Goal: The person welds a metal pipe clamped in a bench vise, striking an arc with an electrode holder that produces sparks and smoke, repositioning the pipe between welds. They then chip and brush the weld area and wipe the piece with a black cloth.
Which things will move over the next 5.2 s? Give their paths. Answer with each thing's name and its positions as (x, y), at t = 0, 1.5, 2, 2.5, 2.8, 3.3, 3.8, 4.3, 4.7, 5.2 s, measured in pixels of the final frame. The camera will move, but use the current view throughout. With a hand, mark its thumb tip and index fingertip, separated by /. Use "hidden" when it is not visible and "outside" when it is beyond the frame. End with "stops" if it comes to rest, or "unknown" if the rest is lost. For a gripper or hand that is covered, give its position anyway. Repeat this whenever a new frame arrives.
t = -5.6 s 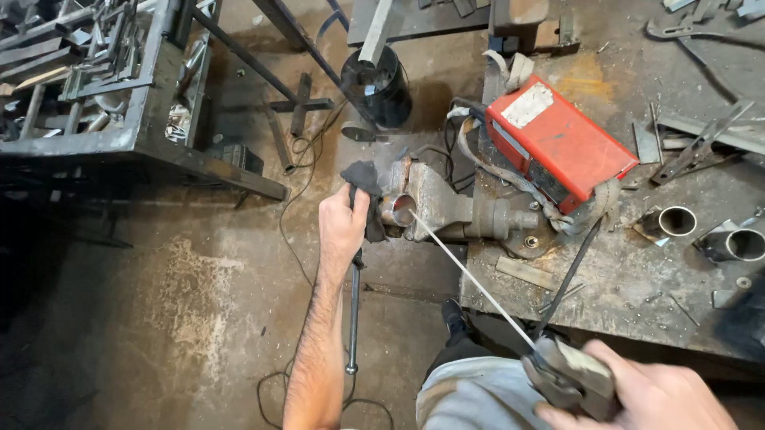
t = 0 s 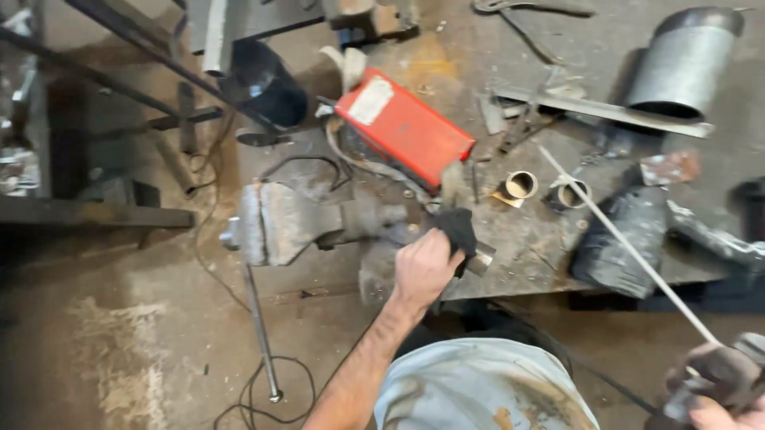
electrode holder with welding rod: (715, 380) (697, 372) (699, 372) (685, 386) outside outside outside outside outside outside
black cloth: (457, 233) (376, 288) (381, 283) (370, 269) (403, 267) (482, 231) (551, 183) (587, 154) (531, 205) (537, 229)
short steel pipe piece: (479, 258) (497, 248) (497, 248) (497, 248) (497, 248) (509, 237) (587, 176) (611, 165) stops
left hand: (463, 253)/(448, 244) (378, 282)/(370, 278) (377, 280)/(376, 267) (377, 284)/(384, 273) (410, 273)/(408, 269) (490, 237)/(477, 236) (557, 167)/(538, 170) (588, 151)/(573, 154) (534, 195)/(517, 188) (539, 224)/(523, 223)
right hand: (708, 416)/(700, 379) (695, 392)/(688, 368) (688, 395)/(683, 368) (662, 408)/(660, 380) outside/(707, 421) outside/(754, 412) outside outside outside/(761, 410) outside/(757, 400)

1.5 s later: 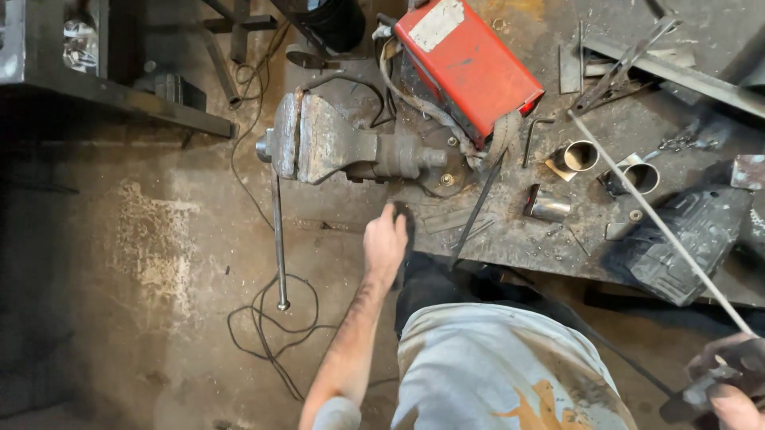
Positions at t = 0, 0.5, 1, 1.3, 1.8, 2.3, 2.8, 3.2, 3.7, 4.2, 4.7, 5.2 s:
electrode holder with welding rod: (724, 375) (728, 374) (714, 380) outside outside outside outside outside outside outside outside (719, 405)
black cloth: (404, 222) (410, 218) (403, 202) (437, 205) (531, 184) (630, 141) (683, 117) (601, 158) (597, 190) (577, 199) (412, 238) (427, 196)
short steel pipe piece: (549, 204) (549, 204) (549, 204) (549, 204) (561, 194) (678, 137) (706, 134) (699, 139) stops
short steel pipe piece: (577, 156) (577, 156) (577, 156) (577, 156) (577, 156) (577, 156) (577, 156) (577, 156) (577, 156) (581, 193) (427, 209) (445, 207)
left hand: (408, 216)/(401, 211) (407, 214)/(409, 201) (407, 218)/(415, 210) (443, 213)/(442, 208) (538, 193)/(524, 189) (644, 123)/(620, 123) (686, 113)/(665, 114) (610, 146)/(590, 137) (602, 185)/(582, 181) (584, 194)/(562, 185) (410, 217)/(400, 216) (422, 201)/(419, 186)
right hand: (714, 393)/(714, 370) (707, 393)/(710, 368) (680, 394)/(686, 369) outside/(725, 418) outside outside outside outside outside outside (764, 386)/(746, 370) (741, 408)/(707, 391)

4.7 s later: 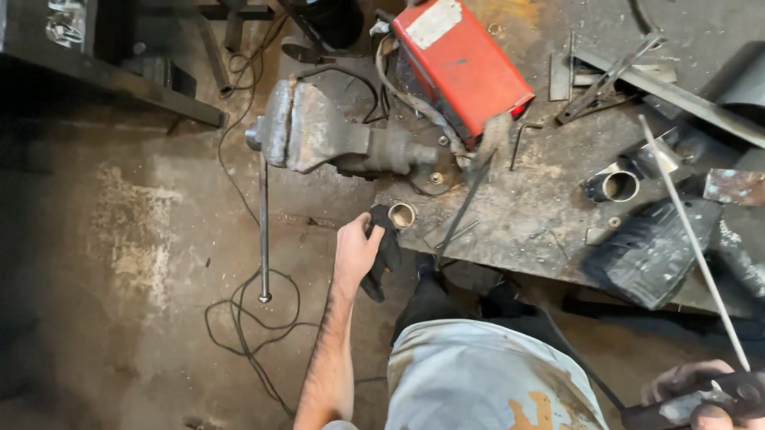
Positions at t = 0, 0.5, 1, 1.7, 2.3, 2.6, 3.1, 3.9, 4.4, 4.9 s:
electrode holder with welding rod: (699, 401) (654, 422) (633, 397) (625, 383) (617, 373) (634, 373) (613, 332) (590, 324) (542, 314) (516, 308)
black cloth: (382, 245) (399, 205) (384, 241) (391, 233) (374, 234) (370, 248) (255, 162) (247, 153) (275, 181) (246, 174)
short steel pipe piece: (400, 216) (416, 217) (397, 215) (402, 218) (392, 222) (378, 229) (266, 150) (267, 145) (283, 144) (275, 141)
left hand: (382, 224)/(372, 222) (394, 210)/(392, 195) (380, 215)/(372, 217) (384, 215)/(372, 220) (375, 219)/(369, 209) (365, 228)/(352, 228) (258, 156)/(239, 161) (266, 151)/(246, 163) (266, 162)/(253, 149) (236, 159)/(226, 145)
right hand: (698, 405)/(684, 389) (672, 426)/(645, 408) (625, 411)/(614, 389) (607, 402)/(600, 379) (600, 389)/(596, 368) (631, 385)/(628, 358) (584, 354)/(577, 327) (573, 337)/(570, 313) (519, 335)/(526, 308) (496, 332)/(505, 313)

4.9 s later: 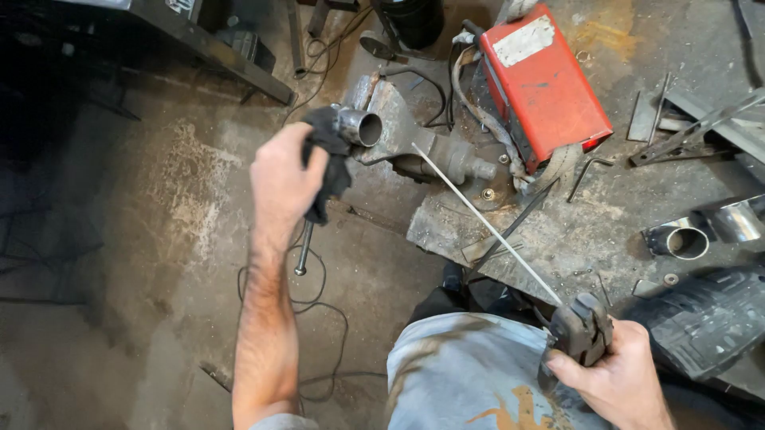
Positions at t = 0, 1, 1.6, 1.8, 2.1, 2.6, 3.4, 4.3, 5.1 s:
electrode holder with welding rod: (578, 336) (720, 412) (717, 417) (723, 414) (705, 390) (637, 374) (578, 344) (487, 321) (460, 290)
black cloth: (327, 155) (449, 235) (480, 234) (448, 236) (333, 167) (338, 143) (331, 128) (326, 128) (329, 137)
short steel pipe piece: (361, 128) (361, 128) (501, 231) (466, 240) (367, 162) (367, 141) (368, 137) (355, 147) (359, 147)
left hand: (322, 139)/(315, 125) (452, 247)/(449, 237) (501, 254)/(475, 240) (465, 262)/(444, 238) (345, 183)/(341, 156) (344, 147)/(349, 111) (330, 141)/(328, 111) (322, 163)/(319, 120) (318, 146)/(325, 118)
right hand: (552, 357)/(565, 339) (705, 416)/(693, 396) (701, 425)/(689, 401) (708, 425)/(706, 399) (681, 403)/(674, 386) (623, 375)/(621, 359) (559, 359)/(569, 332) (473, 342)/(492, 306) (453, 311)/(479, 273)

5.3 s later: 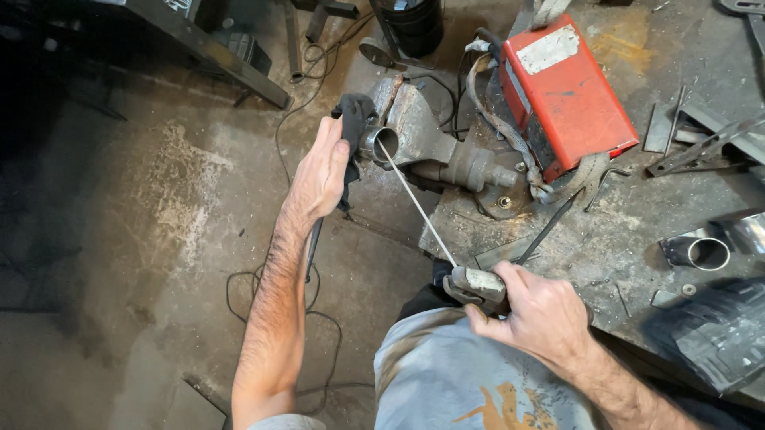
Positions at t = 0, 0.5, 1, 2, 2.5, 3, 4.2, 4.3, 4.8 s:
electrode holder with welding rod: (477, 287) (488, 275) (494, 265) (487, 273) (527, 251) (505, 272) (562, 258) (526, 278) (492, 278)
short steel pipe piece: (380, 143) (382, 145) (383, 147) (376, 152) (371, 153) (371, 153) (375, 157) (379, 162) (372, 152)
left hand: (343, 139)/(348, 112) (347, 143)/(347, 113) (348, 147)/(345, 121) (345, 152)/(340, 123) (345, 155)/(339, 128) (351, 156)/(342, 128) (361, 163)/(344, 122) (364, 163)/(344, 120) (367, 160)/(347, 121)
right hand: (471, 309)/(498, 272) (483, 299)/(506, 262) (483, 290)/(508, 249) (473, 294)/(503, 253) (516, 270)/(522, 227) (505, 279)/(523, 256) (545, 275)/(557, 279) (523, 277)/(543, 271) (514, 280)/(520, 280)

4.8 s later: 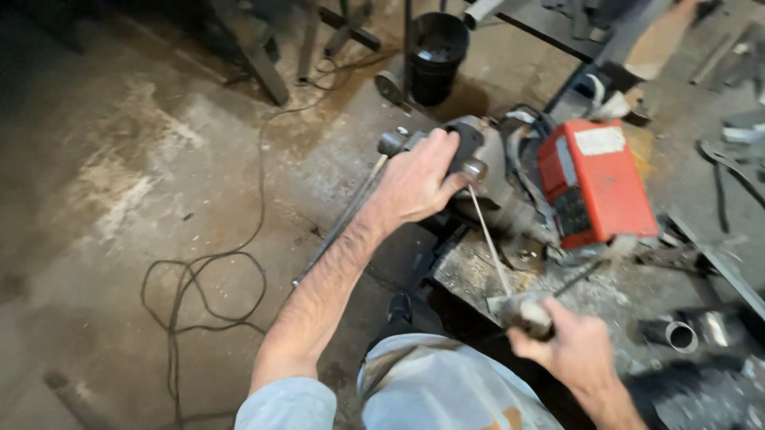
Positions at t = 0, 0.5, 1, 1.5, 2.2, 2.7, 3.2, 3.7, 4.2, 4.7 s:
electrode holder with welding rod: (527, 315) (589, 340) (583, 351) (542, 330) (531, 319) (536, 314) (531, 321) (537, 314) (539, 307) (539, 306)
black cloth: (465, 143) (467, 138) (472, 138) (479, 136) (481, 135) (481, 136) (477, 140) (482, 142) (476, 141) (464, 142)
short steel pipe piece: (475, 171) (478, 173) (486, 168) (488, 167) (488, 165) (488, 166) (485, 165) (490, 166) (484, 169) (474, 170)
left hand: (469, 177)/(457, 136) (469, 179)/(457, 132) (467, 172)/(461, 131) (477, 156)/(463, 122) (481, 156)/(462, 121) (481, 156)/(463, 123) (477, 160)/(460, 122) (486, 158)/(465, 124) (474, 158)/(457, 127) (461, 166)/(448, 130)
right hand: (556, 321)/(550, 322) (589, 356)/(582, 338) (583, 366)/(575, 346) (534, 349)/(543, 323) (521, 336)/(540, 311) (529, 333)/(543, 309) (525, 344)/(552, 314) (529, 335)/(558, 307) (531, 327)/(552, 301) (526, 323)/(543, 295)

